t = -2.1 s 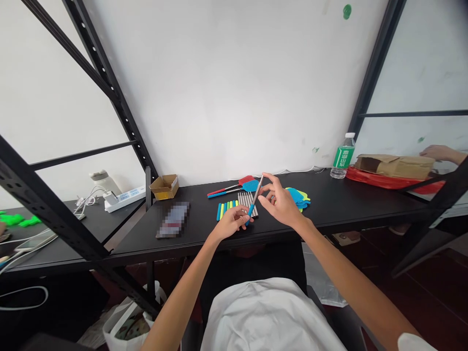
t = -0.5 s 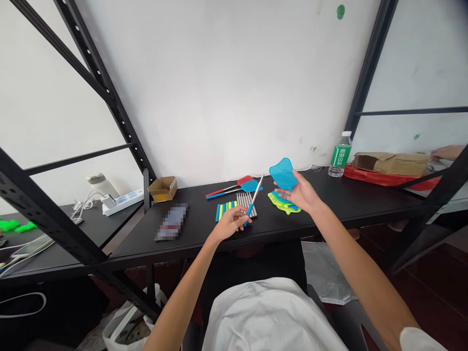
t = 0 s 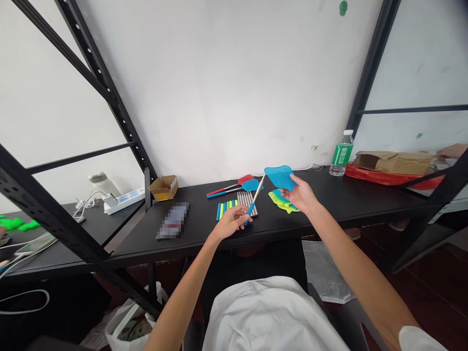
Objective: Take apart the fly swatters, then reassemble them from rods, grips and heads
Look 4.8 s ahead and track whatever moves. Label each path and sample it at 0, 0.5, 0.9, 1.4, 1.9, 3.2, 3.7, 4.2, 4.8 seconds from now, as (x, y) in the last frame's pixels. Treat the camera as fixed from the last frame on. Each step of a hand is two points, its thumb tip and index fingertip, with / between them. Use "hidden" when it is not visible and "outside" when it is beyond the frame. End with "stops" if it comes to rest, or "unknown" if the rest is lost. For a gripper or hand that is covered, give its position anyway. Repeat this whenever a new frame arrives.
blue fly swatter head: (281, 176) (281, 182) (286, 178) (287, 166) (289, 177) (298, 170) (297, 170) stops
left hand: (250, 215)/(249, 213) (251, 215)/(250, 213) (251, 215)/(250, 213) (249, 214)/(246, 212) (244, 211)/(244, 212) (237, 206)/(239, 207) (237, 207)/(240, 208) (238, 206)/(242, 211) (239, 207)/(243, 213)
right hand: (288, 173)/(282, 178) (287, 184)/(294, 167) (290, 178)/(295, 171) (292, 171)/(295, 165) (290, 179)/(297, 159) (302, 181)/(296, 166) (300, 181)/(298, 174) (293, 171)/(293, 172) (293, 172)/(292, 173)

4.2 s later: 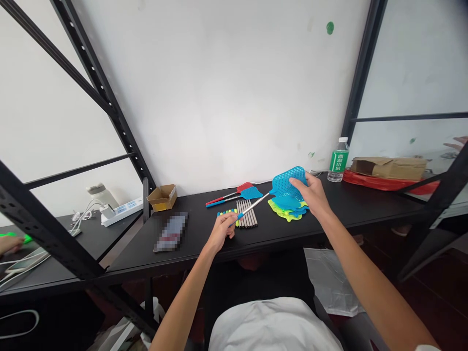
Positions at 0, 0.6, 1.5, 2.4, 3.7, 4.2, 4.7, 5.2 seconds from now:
metal rod with blue grip: (246, 212) (247, 214) (247, 215) (247, 215) (225, 210) (220, 214) (215, 215) (214, 215)
blue fly swatter head: (288, 183) (289, 186) (289, 186) (289, 187) (268, 200) (264, 205) (259, 205) (258, 205)
left hand: (237, 216)/(242, 221) (239, 218)/(243, 223) (239, 217)/(243, 224) (239, 218)/(244, 224) (215, 210)/(210, 213) (206, 213)/(205, 217) stops
right hand: (291, 180)/(291, 181) (290, 181)/(290, 181) (290, 182)/(291, 184) (291, 183)/(291, 184) (275, 199)/(274, 189) (269, 208)/(270, 194) (274, 216)/(268, 191) (273, 217)/(266, 191)

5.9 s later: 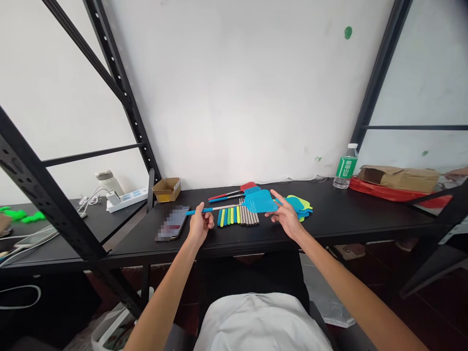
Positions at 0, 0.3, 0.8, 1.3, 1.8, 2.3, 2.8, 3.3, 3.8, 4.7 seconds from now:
left hand: (204, 202)/(205, 218) (205, 202)/(206, 219) (204, 202)/(207, 218) (205, 202)/(207, 217) (208, 203)/(207, 215) (209, 205)/(208, 214) (209, 203)/(209, 214) (207, 203)/(209, 214) (207, 203)/(208, 214) (209, 202)/(212, 211)
right hand: (274, 210)/(271, 190) (273, 201)/(269, 195) (271, 205)/(270, 196) (271, 202)/(271, 200) (271, 201)/(271, 202) (270, 202)/(269, 205) (274, 204)/(270, 195) (271, 204)/(270, 194) (270, 204)/(268, 197) (272, 202)/(271, 193)

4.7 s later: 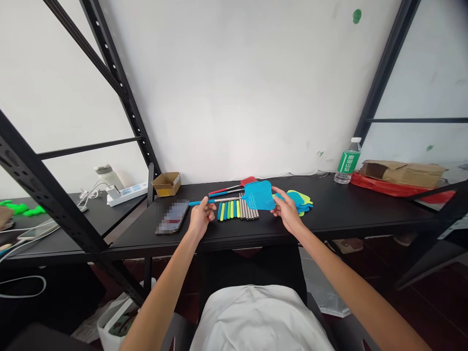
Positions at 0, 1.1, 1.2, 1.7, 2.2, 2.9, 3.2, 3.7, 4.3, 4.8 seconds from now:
metal rod with blue grip: (216, 201) (218, 201) (218, 202) (223, 198) (228, 202) stops
blue fly swatter head: (260, 196) (263, 195) (264, 194) (266, 192) (269, 193) (271, 195) (271, 195) (271, 194) (271, 194) (275, 203)
left hand: (210, 196)/(213, 206) (212, 197)/(215, 207) (212, 197)/(216, 206) (211, 197)/(214, 202) (215, 200)/(217, 204) (224, 205)/(221, 214) (223, 205)/(220, 215) (223, 205)/(220, 216) (223, 203)/(219, 216) (217, 200)/(217, 211)
right hand: (273, 197)/(272, 188) (272, 197)/(272, 196) (272, 197)/(271, 198) (276, 194)/(277, 198) (277, 193)/(280, 199) (276, 195)/(279, 200) (276, 195)/(279, 200) (276, 195)/(279, 199) (276, 195)/(277, 196) (285, 194)/(282, 185)

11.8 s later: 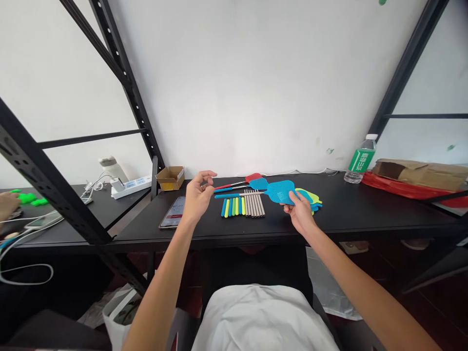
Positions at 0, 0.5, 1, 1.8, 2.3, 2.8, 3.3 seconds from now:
left hand: (212, 191)/(217, 178) (211, 195)/(212, 190) (218, 193)/(214, 207) (223, 198)/(222, 204) (225, 202)/(222, 203) (223, 196)/(222, 201) (219, 193)/(216, 207)

